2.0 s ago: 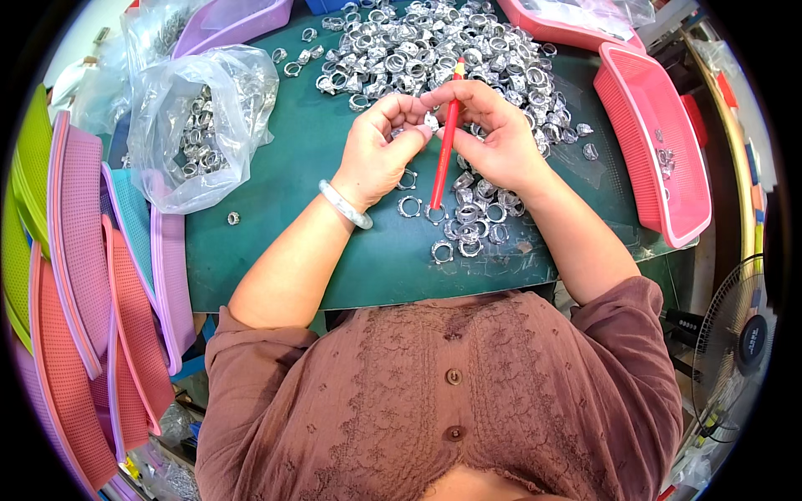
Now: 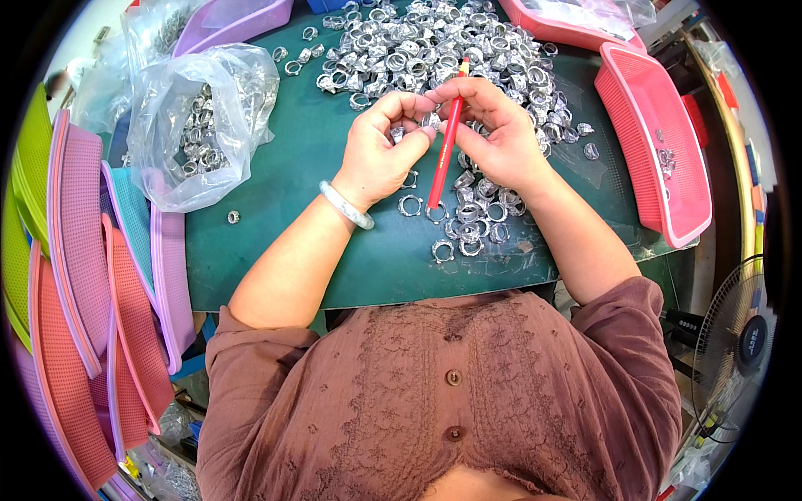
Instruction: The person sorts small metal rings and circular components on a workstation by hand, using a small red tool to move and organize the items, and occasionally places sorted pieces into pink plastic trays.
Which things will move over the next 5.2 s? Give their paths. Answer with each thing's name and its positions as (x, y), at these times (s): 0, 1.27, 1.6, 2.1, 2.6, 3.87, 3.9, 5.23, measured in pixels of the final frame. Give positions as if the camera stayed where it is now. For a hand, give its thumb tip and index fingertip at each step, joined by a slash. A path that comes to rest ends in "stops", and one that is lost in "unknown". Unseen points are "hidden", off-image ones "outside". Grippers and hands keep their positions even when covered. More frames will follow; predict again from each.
red pencil: (449, 135) (448, 135) (448, 134) (448, 135) (450, 133) (453, 127) (453, 127) (469, 142)
silver metal ring: (409, 179) (409, 179) (409, 179) (409, 179) (409, 179) (409, 179) (409, 179) (429, 109)
left hand: (427, 133)/(431, 108) (427, 125)/(437, 106) (427, 127)/(437, 103) (425, 124)/(439, 103) (412, 111)/(434, 101) (235, 83)/(219, 62) (255, 81)/(243, 57) (425, 126)/(426, 95)

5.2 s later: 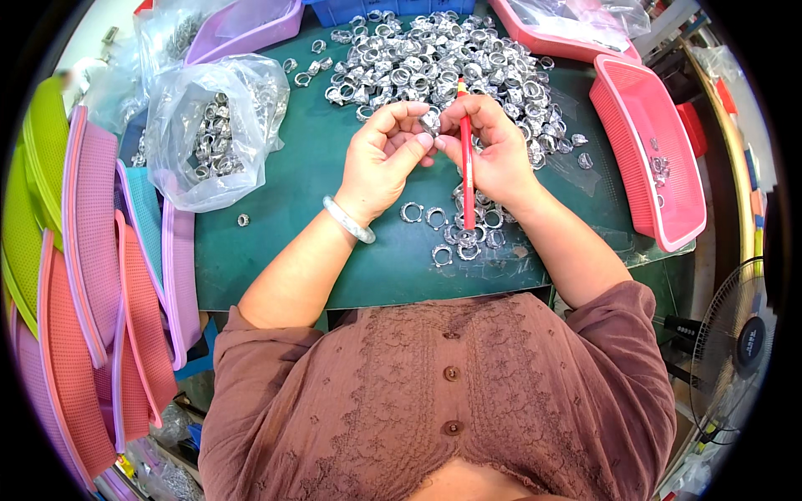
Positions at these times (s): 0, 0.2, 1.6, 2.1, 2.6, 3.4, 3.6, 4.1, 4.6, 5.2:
left hand: (426, 138)/(427, 109) (426, 140)/(428, 111) (425, 141)/(411, 101) (426, 148)/(413, 95) (427, 150)/(416, 97) (429, 153)/(417, 97) (426, 150)/(418, 103) (427, 146)/(414, 100) (428, 145)/(419, 109) (426, 143)/(419, 118)

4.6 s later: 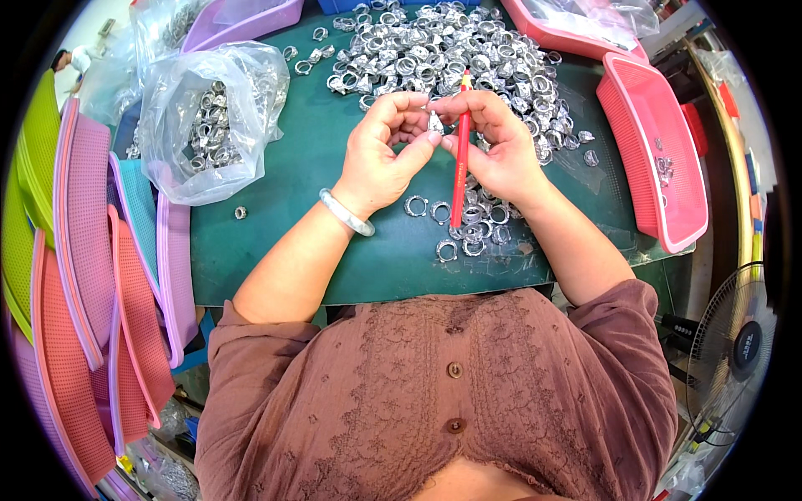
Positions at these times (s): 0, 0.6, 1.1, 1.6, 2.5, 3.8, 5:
left hand: (434, 138)/(425, 100) (433, 136)/(425, 109) (429, 136)/(429, 124) (429, 138)/(430, 123) (412, 121)/(431, 115) (414, 115)/(434, 119) (413, 211)/(417, 175)

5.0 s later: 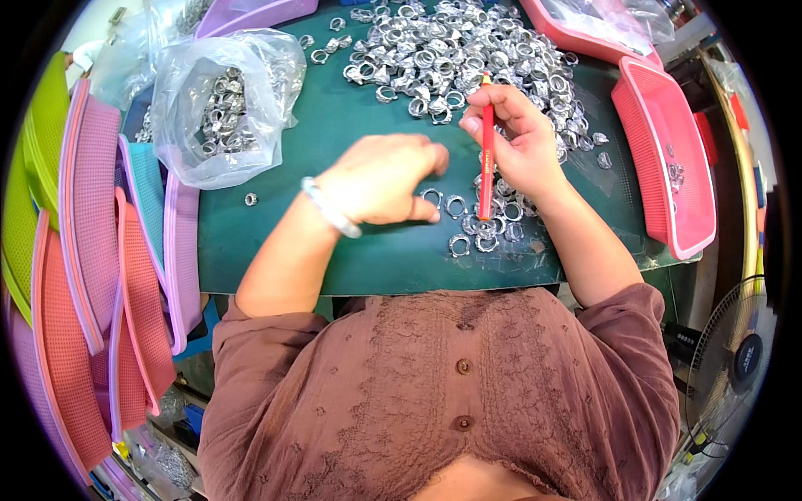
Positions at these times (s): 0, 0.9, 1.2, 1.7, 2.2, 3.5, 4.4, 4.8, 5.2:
silver metal ring: (431, 199) (446, 115) (453, 119) stops
left hand: (427, 205)/(432, 169) (444, 137)/(448, 101) (450, 144)/(453, 102) (449, 130)/(448, 111) (445, 130)/(447, 110) (445, 135)/(449, 105) (446, 133)/(448, 104) (447, 138)/(444, 95) (446, 139)/(444, 96)

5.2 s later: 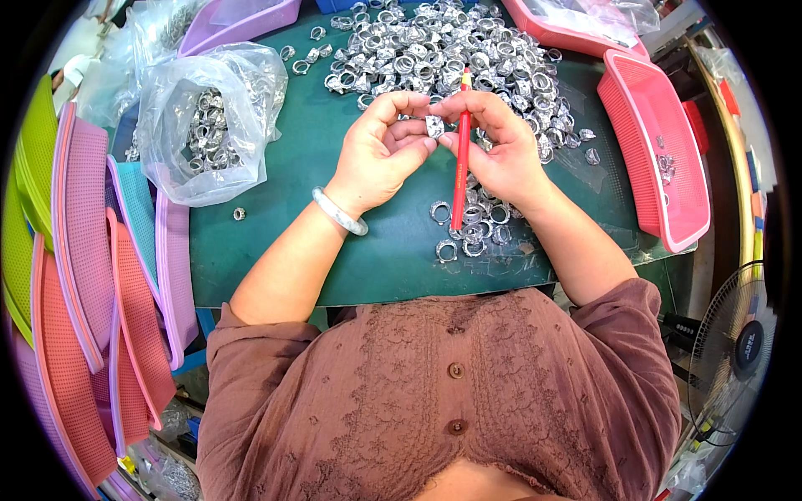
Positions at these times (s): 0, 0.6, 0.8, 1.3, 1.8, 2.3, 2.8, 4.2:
silver metal ring: (435, 125) (432, 124) (432, 125) (431, 125) (431, 126) (430, 125) (431, 125) (383, 133)
silver metal ring: (441, 212) (441, 212) (441, 212) (441, 212) (441, 212) (441, 212) (441, 212) (421, 122)
left hand: (429, 145)/(425, 101) (431, 136)/(435, 113) (433, 139)/(432, 111) (432, 142)/(430, 111) (431, 142)/(432, 112) (430, 140)/(430, 111) (428, 138)/(428, 103) (415, 119)/(422, 109)

